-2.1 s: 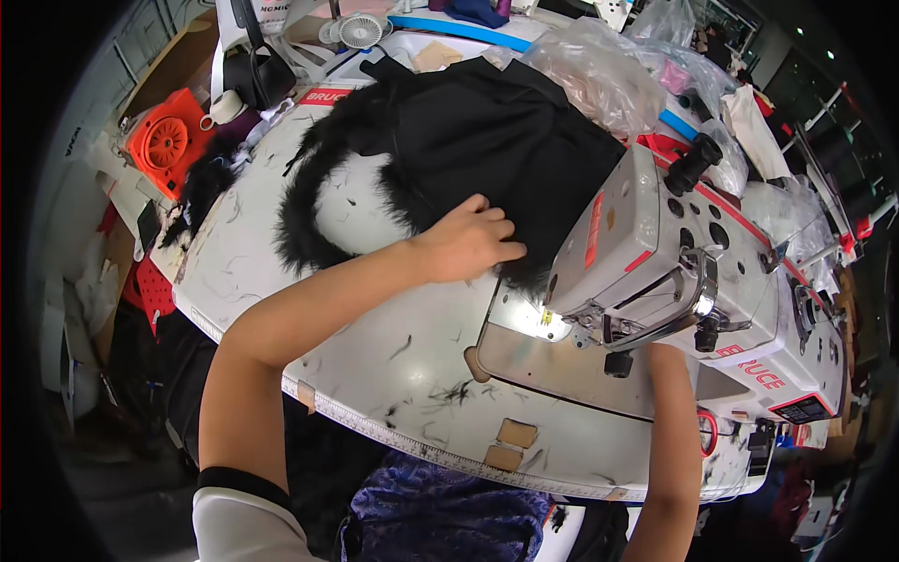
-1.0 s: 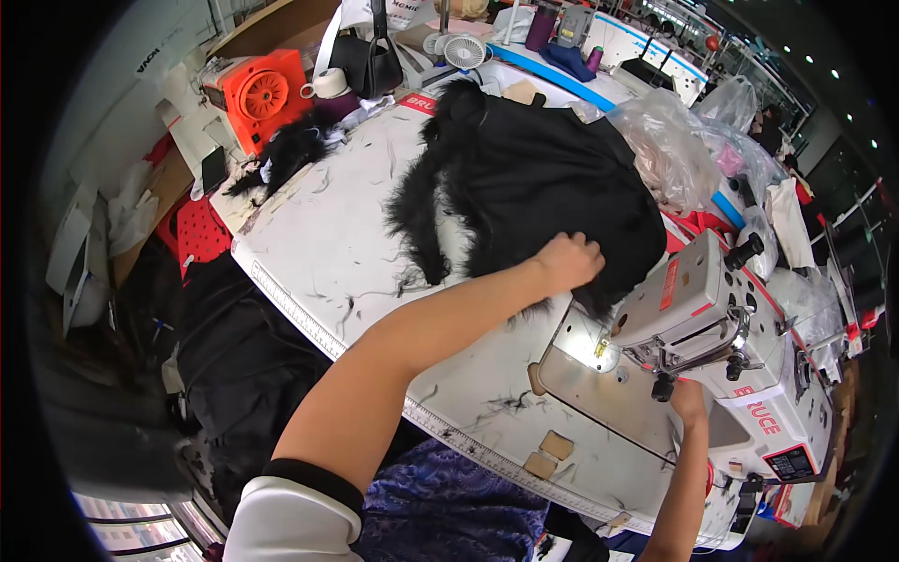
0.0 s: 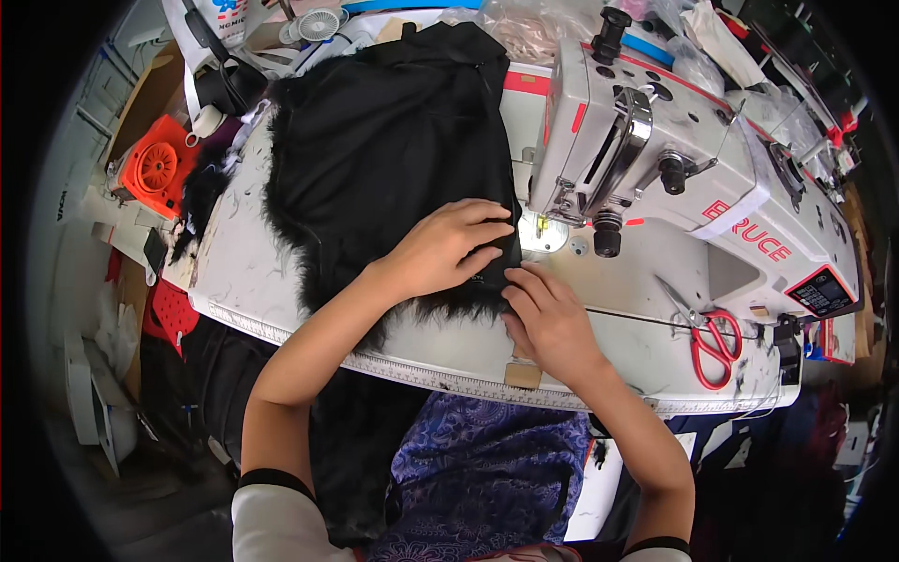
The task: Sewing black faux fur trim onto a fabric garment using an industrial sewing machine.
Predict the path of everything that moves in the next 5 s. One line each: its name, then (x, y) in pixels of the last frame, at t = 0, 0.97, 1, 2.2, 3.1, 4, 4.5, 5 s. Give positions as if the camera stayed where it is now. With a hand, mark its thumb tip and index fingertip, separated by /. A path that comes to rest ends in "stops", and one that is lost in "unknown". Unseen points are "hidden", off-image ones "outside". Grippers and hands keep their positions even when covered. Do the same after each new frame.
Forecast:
black fabric garment: (393, 176) (380, 169) (385, 169) (388, 170) (419, 162) stops
black faux fur strip: hidden hidden hidden (333, 394) (459, 372) (464, 365) (464, 361) (455, 366)
left hand: (492, 252)/(505, 230) (243, 199)/(241, 183) (259, 198)/(254, 178) (480, 411)/(484, 404) (518, 255)/(517, 236) (503, 271)/(521, 254) (507, 285)/(533, 260) (506, 290)/(528, 263)
right hand: (514, 319)/(508, 284) (540, 293)/(533, 258) (545, 292)/(538, 257) (521, 364)/(507, 353) (576, 275)/(568, 255) (562, 270)/(559, 249) (571, 269)/(549, 246) (577, 275)/(548, 252)

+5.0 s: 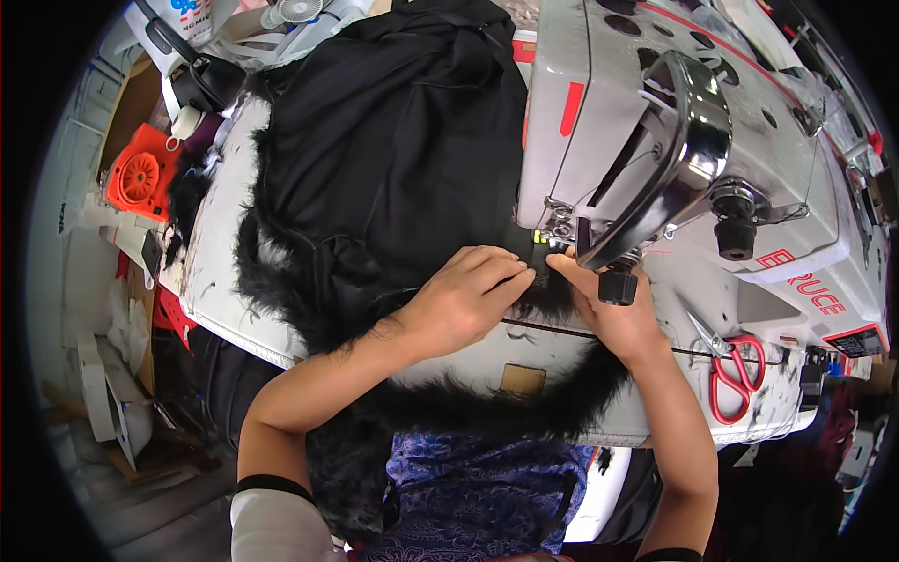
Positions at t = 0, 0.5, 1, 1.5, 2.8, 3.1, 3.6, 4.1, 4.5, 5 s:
black faux fur strip: (428, 407) (427, 401) (426, 401) (429, 400) (430, 405) (427, 429) (379, 394) (379, 392) (382, 390) (388, 389)
left hand: (501, 303)/(526, 275) (499, 286)/(525, 258) (507, 276)/(530, 249) (507, 273)/(529, 243) (513, 266)/(529, 246) (527, 245)/(519, 237) (500, 268)/(524, 246) (498, 293)/(532, 265) (510, 263)/(524, 249) (504, 270)/(521, 248)
right hand: (587, 282)/(553, 258) (560, 269)/(570, 274) (572, 259)/(566, 252) (591, 259)/(558, 234) (587, 279)/(587, 258) (492, 308)/(492, 272) (464, 344)/(454, 316) (565, 282)/(554, 265) (573, 271)/(561, 252) (576, 270)/(561, 251)

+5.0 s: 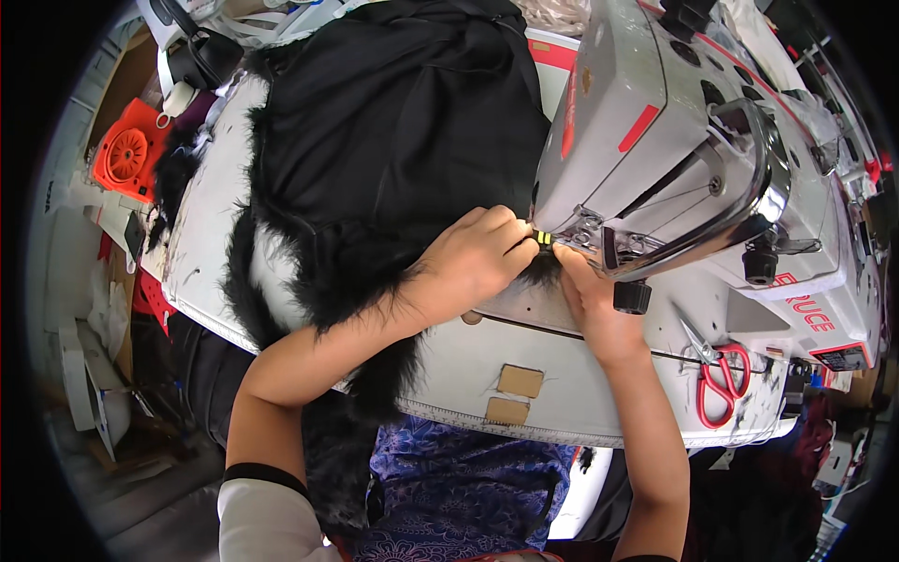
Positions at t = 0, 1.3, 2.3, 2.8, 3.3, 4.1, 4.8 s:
black fabric garment: (400, 143) (401, 141) (410, 134) stops
right hand: (572, 272)/(560, 253) (572, 266)/(572, 264) (586, 290)/(575, 264) (594, 282)/(584, 258) (600, 288)/(566, 254) (594, 278)/(564, 250) (567, 294)/(556, 258)

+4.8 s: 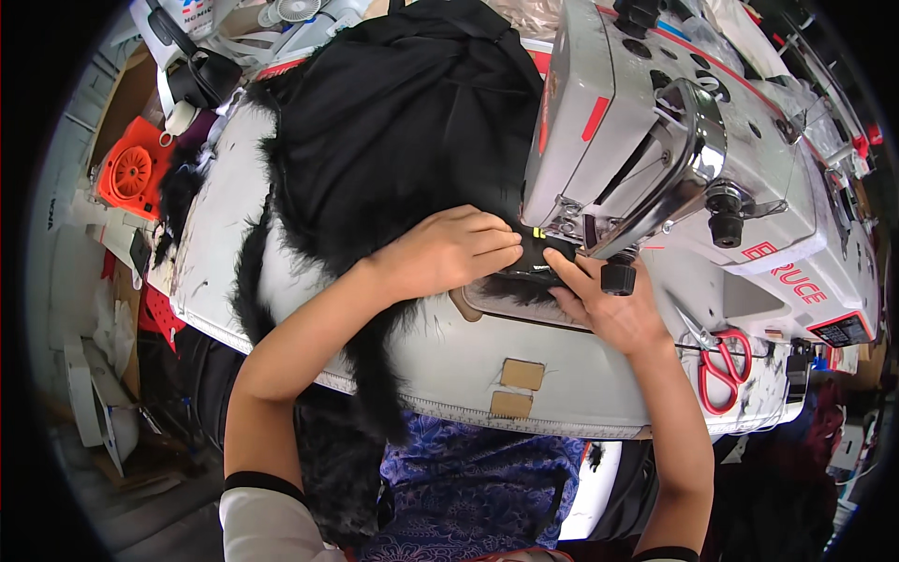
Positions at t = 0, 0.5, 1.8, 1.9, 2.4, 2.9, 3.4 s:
black faux fur strip: (375, 382) (370, 383) (396, 387) (395, 388) (403, 383) stops
left hand: (488, 270)/(514, 255) (483, 261)/(501, 250) (483, 287)/(511, 270) (484, 290)/(506, 272) (498, 265)/(515, 251) (500, 252)/(519, 240) (499, 255)/(519, 239)
right hand: (564, 290)/(550, 255) (570, 291)/(551, 263) (576, 288)/(545, 268) (576, 288)/(545, 267) (570, 276)/(568, 261) (605, 283)/(567, 255) (596, 280)/(569, 255)

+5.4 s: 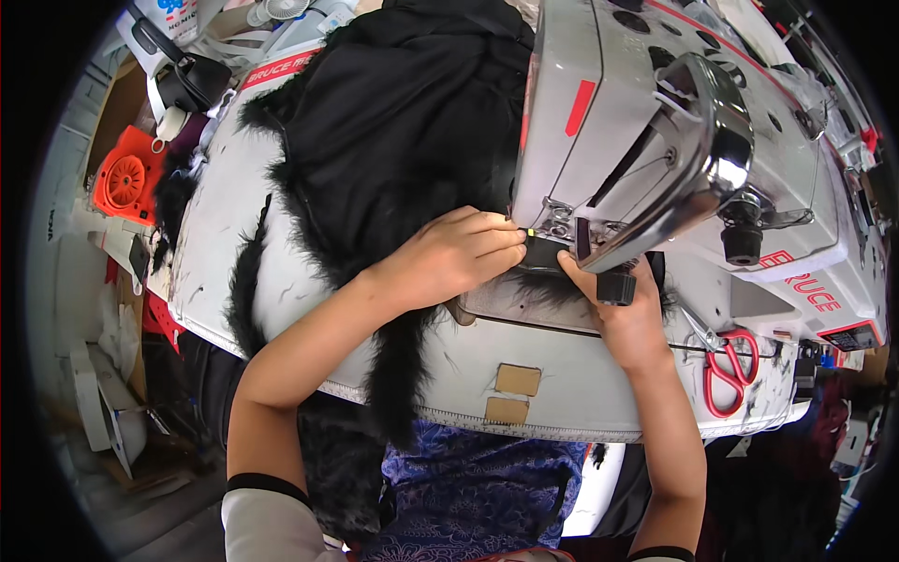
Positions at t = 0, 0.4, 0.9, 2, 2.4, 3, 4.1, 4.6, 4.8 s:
black fabric garment: (410, 140) (413, 140) (410, 134) (417, 142) (437, 104) (430, 110) (451, 130) (460, 138) (441, 139)
left hand: (496, 268)/(515, 254) (501, 250)/(516, 237) (497, 248)/(512, 234) (489, 246)/(490, 226) (437, 145)/(461, 106) (405, 211)/(408, 198) (377, 125)/(377, 98) (328, 109)/(337, 93) (316, 162)/(323, 136)
right hand: (602, 295)/(563, 258) (611, 286)/(569, 252) (601, 275)/(563, 248) (606, 291)/(577, 259) (590, 293)/(550, 258) (568, 274)/(570, 239) (569, 285)/(554, 260) (563, 295)/(547, 260) (560, 290)/(549, 261)

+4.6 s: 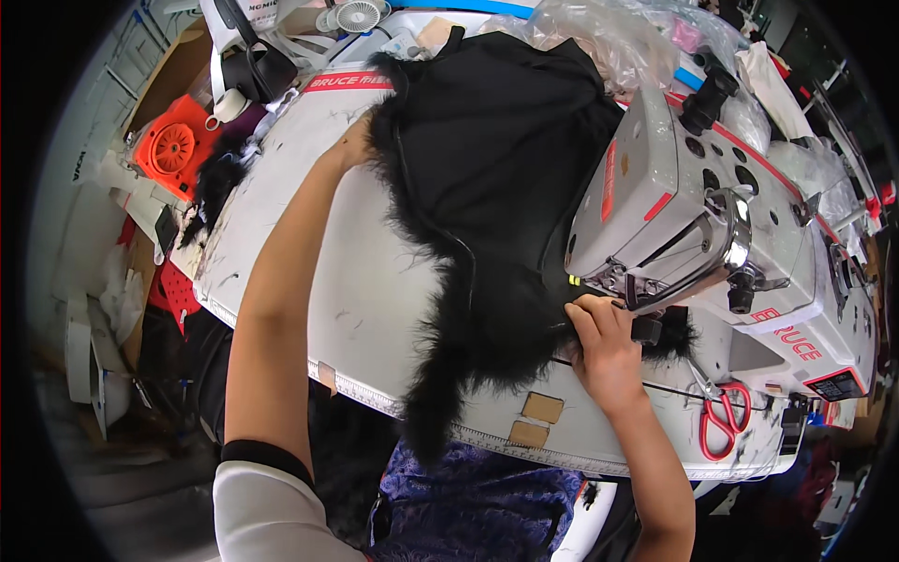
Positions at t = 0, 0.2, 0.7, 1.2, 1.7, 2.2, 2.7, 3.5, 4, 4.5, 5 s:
black fabric garment: (499, 183) (487, 182) (478, 182) (477, 173) (478, 163) (481, 155) stops
black faux fur strip: (438, 386) (438, 386) (428, 426) (431, 414) (437, 383) (435, 381) (436, 379) (437, 381) (432, 379) (439, 374) (436, 371)
left hand: (371, 131)/(382, 116) (364, 181)/(375, 157) (509, 343)/(536, 320) (509, 333)/(532, 317) (527, 298)/(544, 289) (520, 288)/(544, 289) (522, 286)/(545, 284) (527, 290)/(544, 279) (515, 283)/(542, 277) (502, 298)/(539, 288) (483, 281)/(516, 281)
right hand: (577, 338)/(569, 305) (575, 333)/(571, 306) (582, 339)/(585, 319) (586, 336)/(563, 312) (599, 318)/(575, 291) (603, 316)/(574, 289) (608, 316)/(577, 286) (604, 314)/(573, 279) (603, 312)/(576, 278) (595, 328)/(586, 296) (599, 317)/(574, 290)

